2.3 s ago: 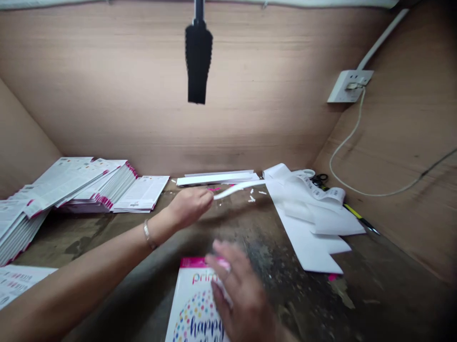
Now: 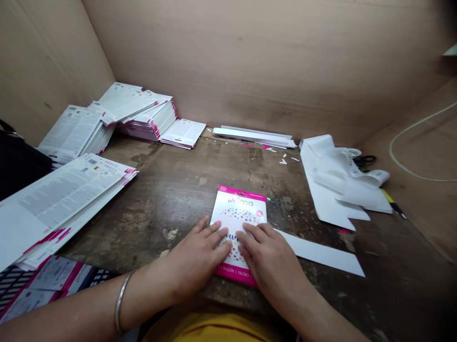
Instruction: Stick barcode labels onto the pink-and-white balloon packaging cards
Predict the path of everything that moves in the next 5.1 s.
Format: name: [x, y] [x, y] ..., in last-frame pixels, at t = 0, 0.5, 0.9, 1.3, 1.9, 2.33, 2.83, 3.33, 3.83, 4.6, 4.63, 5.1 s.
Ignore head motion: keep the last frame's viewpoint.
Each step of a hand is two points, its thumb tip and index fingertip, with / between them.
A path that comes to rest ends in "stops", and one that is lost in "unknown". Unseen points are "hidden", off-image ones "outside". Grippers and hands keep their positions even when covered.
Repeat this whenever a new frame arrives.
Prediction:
stack of pink-and-white balloon cards: [239, 234] [239, 234] [231, 232] [235, 239] [235, 246] [233, 244] [246, 249] [259, 235] [247, 234] [243, 240] stops
white paper strip: [289, 244] [289, 243] [295, 246] [279, 245] [271, 246] [280, 225] [253, 246] [262, 231] [248, 228] [244, 233] [241, 232] [241, 229]
left hand: [220, 256]/[231, 247] [228, 212]/[219, 206] [242, 218]/[230, 214] [243, 223]/[237, 209] [238, 229]/[229, 215] [240, 229]/[225, 211] [240, 235]/[226, 212] [228, 220]/[252, 233] [218, 221]/[216, 225] [222, 232]/[223, 238] [222, 232]/[224, 237] [225, 233]/[227, 233]
right hand: [244, 240]/[236, 228] [246, 245]/[237, 234] [246, 248]/[238, 235] [275, 227]/[281, 205] [284, 227]/[284, 211] [255, 258]/[258, 231] [280, 244]/[263, 231] [286, 237]/[271, 225] [266, 232]/[258, 224] [262, 252]/[255, 235] [256, 257]/[250, 235] [230, 274]/[228, 234]

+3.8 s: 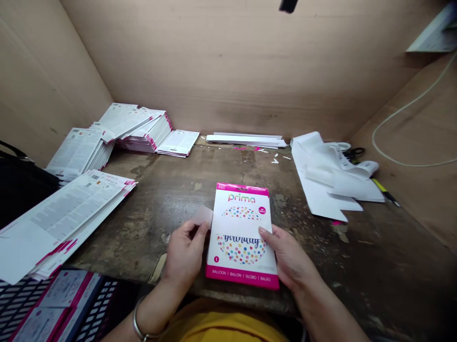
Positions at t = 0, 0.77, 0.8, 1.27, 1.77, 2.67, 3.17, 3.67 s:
white paper strip: [241, 227] [238, 233] [235, 231] [235, 229] [231, 229] [240, 232] stops
left hand: [211, 222]/[211, 226] [217, 232]/[219, 239] [218, 232]/[220, 238] [220, 234]/[223, 233] [220, 236]/[223, 236] unknown
right hand: [257, 229]/[251, 223] [255, 248]/[249, 233] [250, 254]/[244, 234] [225, 272]/[223, 234] [237, 270]/[229, 237] outside outside unknown

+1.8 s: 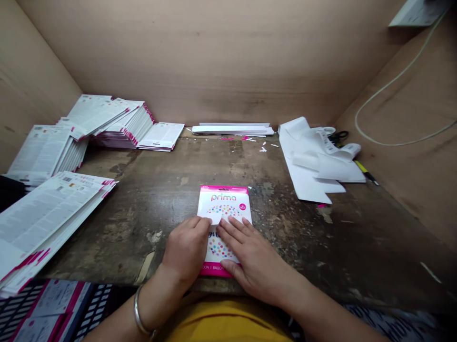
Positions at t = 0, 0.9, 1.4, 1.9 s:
white paper strip: [218, 221] [227, 223] stops
right hand: [225, 261]/[216, 229] outside/[449, 268] outside unknown

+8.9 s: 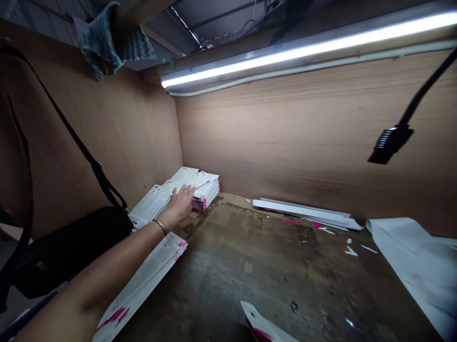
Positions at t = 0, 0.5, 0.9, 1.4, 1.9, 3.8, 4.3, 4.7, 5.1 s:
white paper strip: hidden hidden hidden hidden hidden hidden [308, 210] [316, 212] [331, 278]
white paper strip: hidden hidden hidden hidden hidden hidden hidden [324, 216] [344, 284]
left hand: [198, 202]/[200, 193] [183, 184]/[181, 180] [187, 185]/[187, 183] [247, 268]/[256, 259] outside/[284, 332] [281, 212]/[279, 208] [276, 206]/[273, 204] [285, 208]/[281, 205] [282, 262]/[278, 264]

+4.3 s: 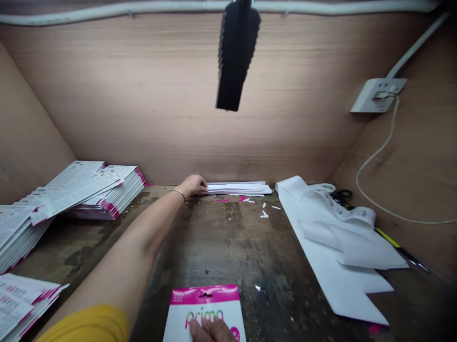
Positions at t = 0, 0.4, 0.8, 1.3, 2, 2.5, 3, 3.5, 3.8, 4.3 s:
white paper strip: [234, 186] [238, 187] [244, 251] [224, 257] [218, 255] outside outside outside outside outside
white paper strip: hidden [243, 190] [252, 253] [229, 266] [234, 270] stops
left hand: [207, 189]/[205, 187] [212, 190]/[209, 187] [201, 254]/[200, 257] [199, 269]/[203, 255] [196, 262]/[199, 256] outside outside outside outside outside

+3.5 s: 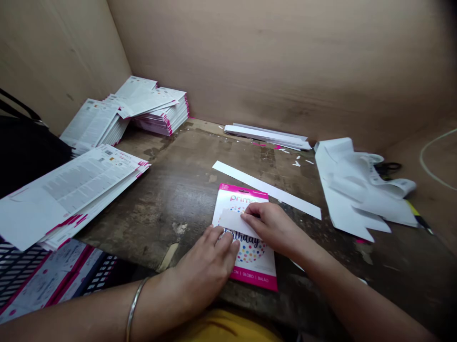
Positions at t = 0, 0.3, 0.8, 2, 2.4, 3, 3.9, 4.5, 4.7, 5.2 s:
stack of pink-and-white balloon cards: [243, 235] [243, 235] [243, 235] [253, 242] [247, 238] [248, 243] [254, 249] [252, 250] stops
white paper strip: [250, 226] [244, 226] [287, 238] [262, 235] [287, 235] [294, 238] [294, 250] [287, 247] [289, 246] [301, 228]
left hand: [228, 259]/[237, 244] [232, 260]/[238, 244] [229, 256]/[238, 243] [243, 225]/[237, 210] [237, 224]/[229, 210] [243, 231]/[232, 216] [244, 231]/[236, 219] [246, 232]/[235, 219] [246, 232]/[235, 219] [249, 233]/[235, 216]
right hand: [244, 213]/[248, 224] [239, 215]/[244, 225] [250, 252]/[238, 236] [278, 225]/[272, 222] [302, 243]/[302, 221] [253, 267]/[258, 231] [275, 233]/[298, 206] [269, 233]/[289, 200] [278, 247]/[286, 216] [276, 261]/[287, 229]

